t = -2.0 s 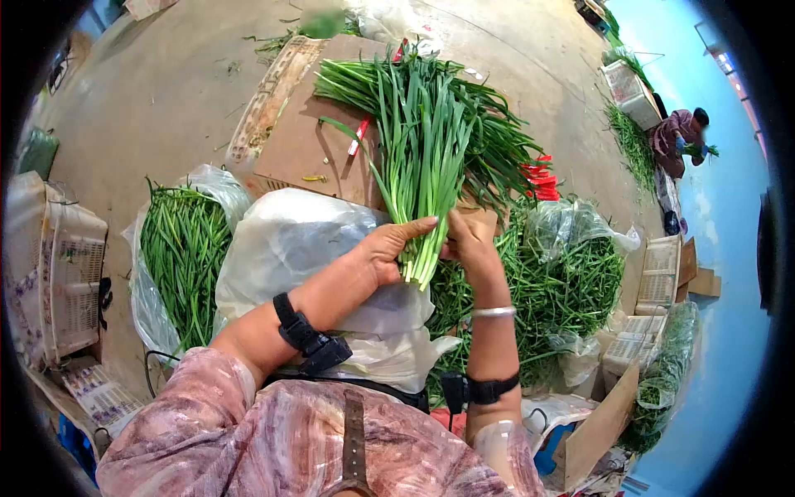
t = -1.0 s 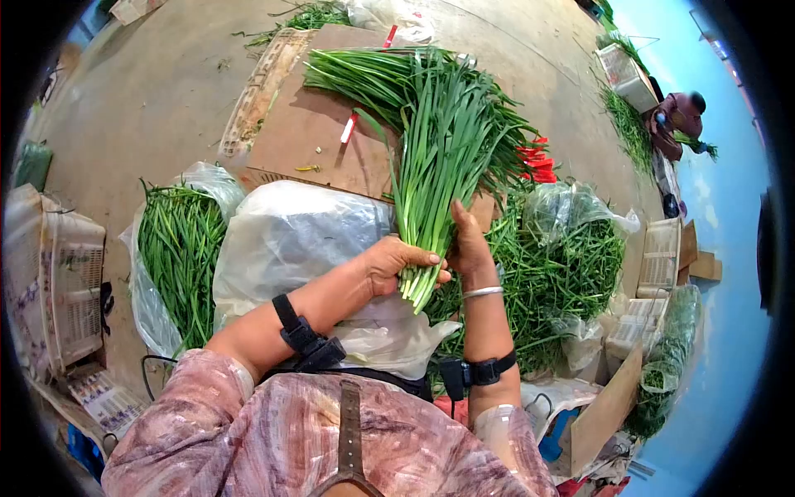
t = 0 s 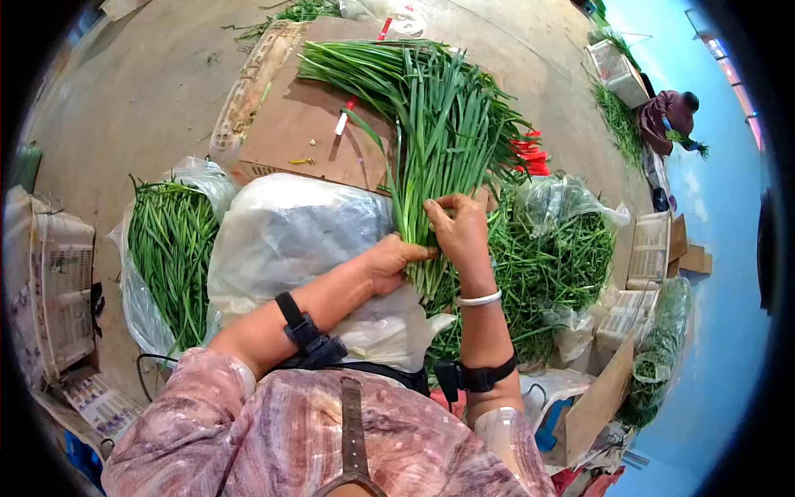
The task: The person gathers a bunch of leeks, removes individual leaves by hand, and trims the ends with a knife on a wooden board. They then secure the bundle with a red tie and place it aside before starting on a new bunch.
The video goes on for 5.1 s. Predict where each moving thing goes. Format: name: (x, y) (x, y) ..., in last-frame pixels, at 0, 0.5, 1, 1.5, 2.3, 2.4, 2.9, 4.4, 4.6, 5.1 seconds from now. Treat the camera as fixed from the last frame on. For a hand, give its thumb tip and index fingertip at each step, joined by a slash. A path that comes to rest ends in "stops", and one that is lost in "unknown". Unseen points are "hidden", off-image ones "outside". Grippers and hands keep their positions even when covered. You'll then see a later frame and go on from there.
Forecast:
bunch of green leeks: (435, 171) (435, 172) (439, 168) (447, 160) (435, 162) stops
left hand: (432, 250)/(440, 238) (430, 234)/(441, 228) (433, 228)/(441, 235) (447, 235)/(443, 216) (431, 216)/(441, 223) (429, 222)/(441, 226) (419, 216)/(445, 224) (416, 218)/(447, 218) stops
right hand: (428, 201)/(436, 202) (443, 196)/(445, 198) (464, 269)/(464, 261) (427, 215)/(450, 190) (442, 206)/(433, 212) (445, 206)/(434, 214) (466, 224)/(475, 213) (465, 199)/(470, 191) (476, 169)/(482, 163) (496, 139)/(494, 133)

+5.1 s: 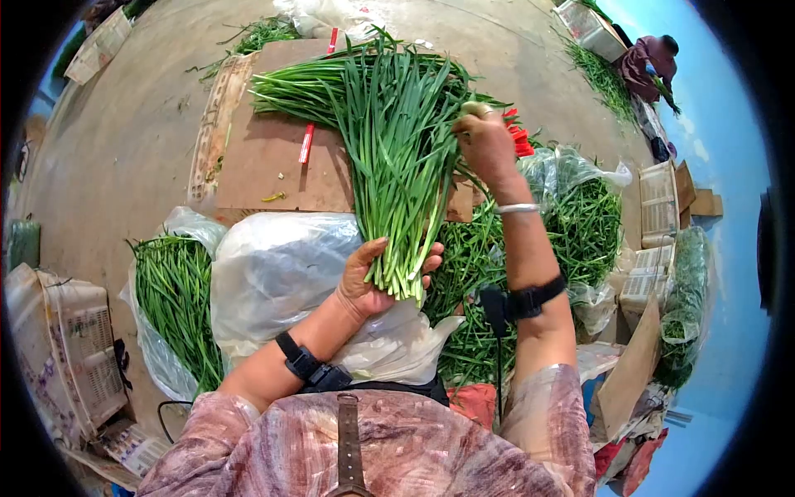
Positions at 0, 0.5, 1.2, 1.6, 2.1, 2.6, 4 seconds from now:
single leek leaf: hidden (482, 180) (524, 167) (590, 177) (472, 307) hidden hidden
left hand: (384, 235)/(428, 228) (387, 241)/(425, 230) (404, 257)/(418, 252) (414, 251)/(419, 253) (411, 254)/(429, 246) (425, 256)/(424, 256) (394, 240)/(422, 244)
right hand: (465, 129)/(460, 124) (537, 159)/(531, 153) (601, 141)/(600, 136) (678, 176)/(672, 166) (541, 263)/(532, 258) (578, 292)/(587, 279) (420, 177)/(422, 188)

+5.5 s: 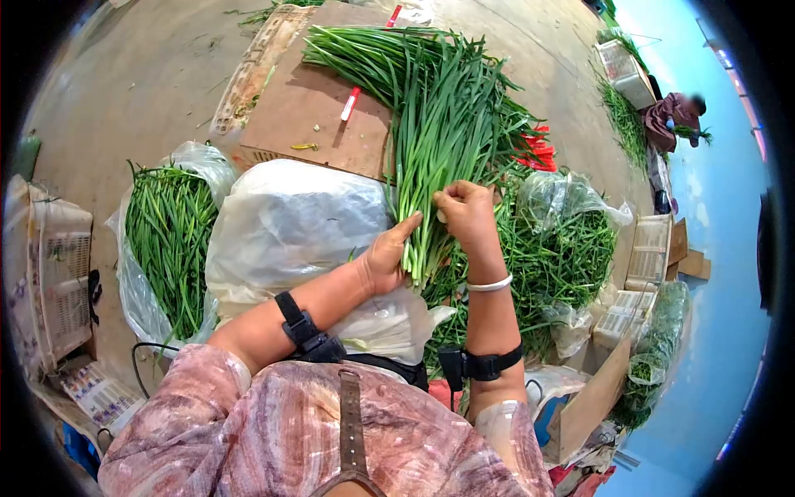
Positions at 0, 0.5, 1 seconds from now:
bunch of green leeks: (437, 162) (438, 163) (447, 146)
left hand: (415, 211)/(442, 222) (431, 220)/(445, 227) (417, 213)/(440, 213)
right hand: (437, 191)/(441, 194) (547, 208)/(556, 203) (410, 218)/(430, 212)

